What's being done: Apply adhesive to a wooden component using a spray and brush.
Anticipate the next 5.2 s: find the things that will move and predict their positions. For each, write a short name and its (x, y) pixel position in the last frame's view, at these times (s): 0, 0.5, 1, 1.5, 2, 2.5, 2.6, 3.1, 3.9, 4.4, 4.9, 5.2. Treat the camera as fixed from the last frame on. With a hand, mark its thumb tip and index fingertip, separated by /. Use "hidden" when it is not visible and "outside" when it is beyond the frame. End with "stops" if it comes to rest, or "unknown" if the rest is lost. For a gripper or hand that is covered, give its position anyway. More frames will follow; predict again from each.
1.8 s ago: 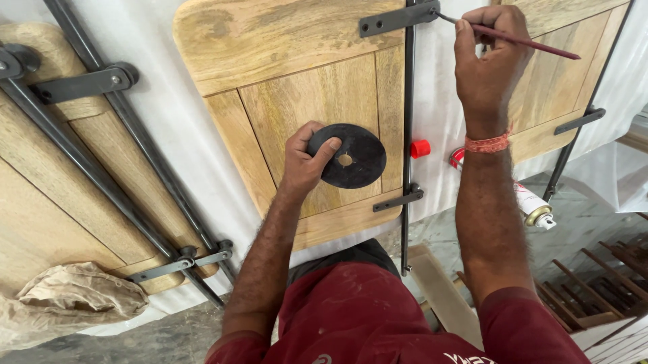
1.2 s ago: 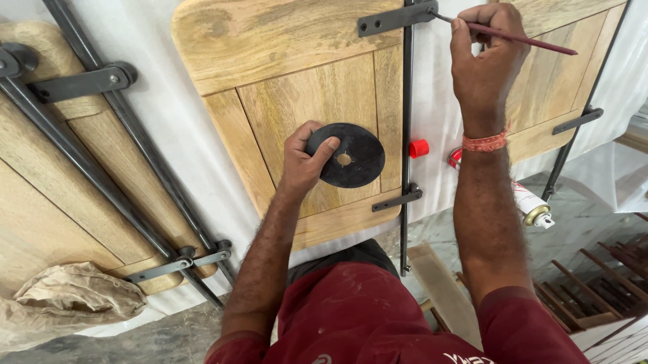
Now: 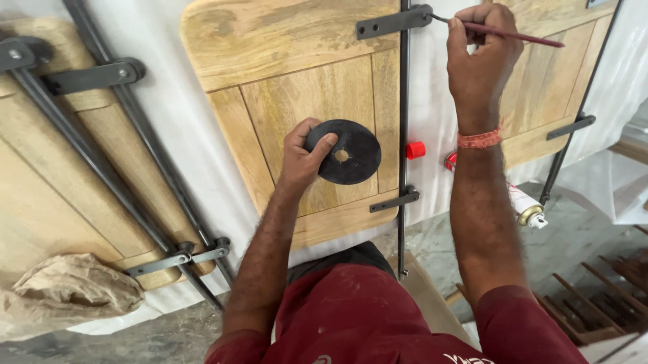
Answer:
black disc with center hole: (342, 152) (338, 148) (318, 264) outside outside outside outside outside outside outside outside outside
thin maroon paintbrush: (498, 32) (598, 265) (503, 354) outside outside outside outside outside outside outside outside outside
white and red spray can: (510, 196) (510, 196) (510, 196) (510, 196) (510, 196) (510, 196) (510, 196) (492, 149) outside outside outside outside
left hand: (334, 135)/(330, 135) (324, 132)/(324, 132) (301, 266)/(301, 254) outside outside outside outside outside outside outside outside outside
right hand: (452, 23)/(459, 24) (561, 216)/(576, 226) (479, 338)/(483, 338) outside outside outside (424, 325)/(475, 339) (484, 140)/(549, 130) outside outside outside outside

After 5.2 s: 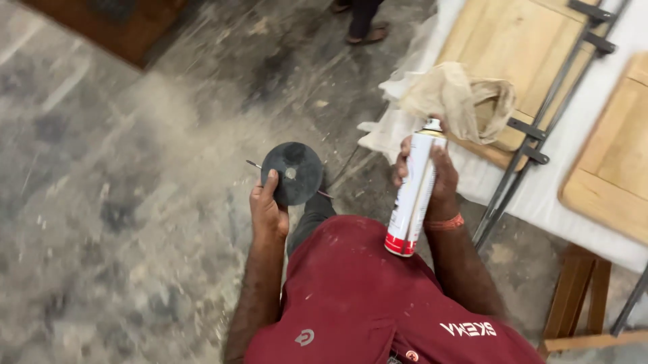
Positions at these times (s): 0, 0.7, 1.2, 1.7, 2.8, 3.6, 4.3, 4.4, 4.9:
black disc with center hole: (292, 174) (329, 70) (361, 46) (408, 57) (442, 46) (437, 43) (485, 68) (489, 77) (496, 59)
thin maroon paintbrush: (291, 180) (317, 69) (351, 46) (396, 54) (433, 42) (429, 44) (480, 64) (477, 79) (599, 107)
white and red spray can: (415, 189) (367, 89) (401, 62) (444, 74) (530, 41) stops
left hand: (274, 173)/(276, 166) (312, 58)/(320, 55) (347, 36)/(354, 36) (396, 45)/(401, 46) (431, 33)/(435, 35) (427, 28)/(431, 28) (478, 44)/(483, 50) (483, 52)/(487, 60) (488, 38)/(493, 41)
right hand: (442, 147)/(433, 115) (346, 69)/(357, 30) (380, 48)/(390, 5) (429, 58)/(450, 18) (548, 10)/outside outside (463, 94)/(493, 66) (471, 92)/(503, 67) (586, 92)/(578, 92)

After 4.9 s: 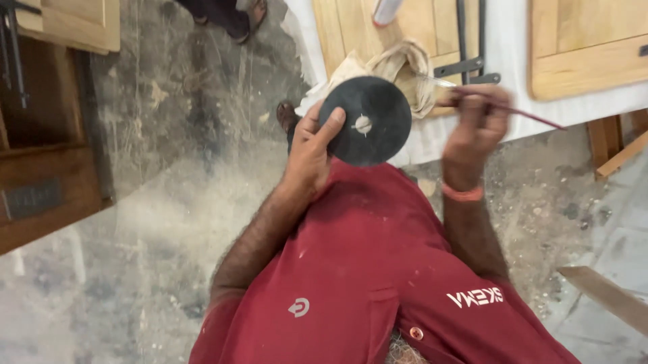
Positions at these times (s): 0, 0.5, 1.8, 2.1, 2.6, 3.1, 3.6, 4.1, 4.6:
black disc with center hole: (364, 121) (380, 129) (403, 145) (401, 150) (416, 131) (405, 120) (403, 91) (410, 76) (407, 78)
thin maroon paintbrush: (496, 106) (475, 157) (520, 176) (514, 169) (567, 174) (549, 147) (539, 123) (539, 111) (534, 104)
left hand: (341, 113)/(349, 99) (363, 117)/(369, 104) (390, 132)/(395, 122) (391, 134)/(396, 124) (406, 115)/(411, 105) (395, 103)/(397, 92) (399, 70)/(400, 69) (412, 59)/(411, 60) (411, 64)/(409, 67)
right hand: (474, 97)/(467, 95) (450, 139)/(461, 139) (476, 150)/(488, 156) (478, 152)/(486, 154) (531, 146)/(540, 151) (546, 126)/(546, 133) (530, 104)/(533, 107) (523, 94)/(525, 100) (519, 87)/(521, 93)

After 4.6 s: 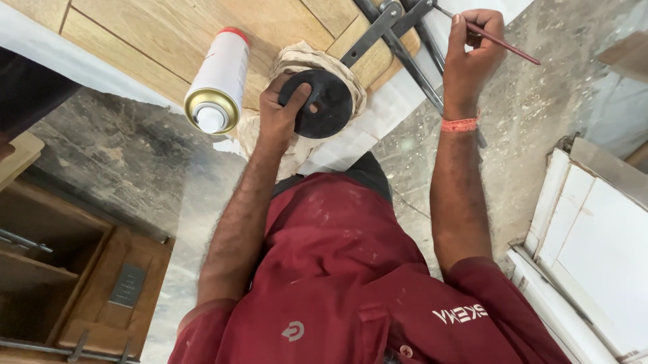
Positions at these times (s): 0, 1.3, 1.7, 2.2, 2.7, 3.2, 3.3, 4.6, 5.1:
thin maroon paintbrush: (486, 35) (478, 35) stops

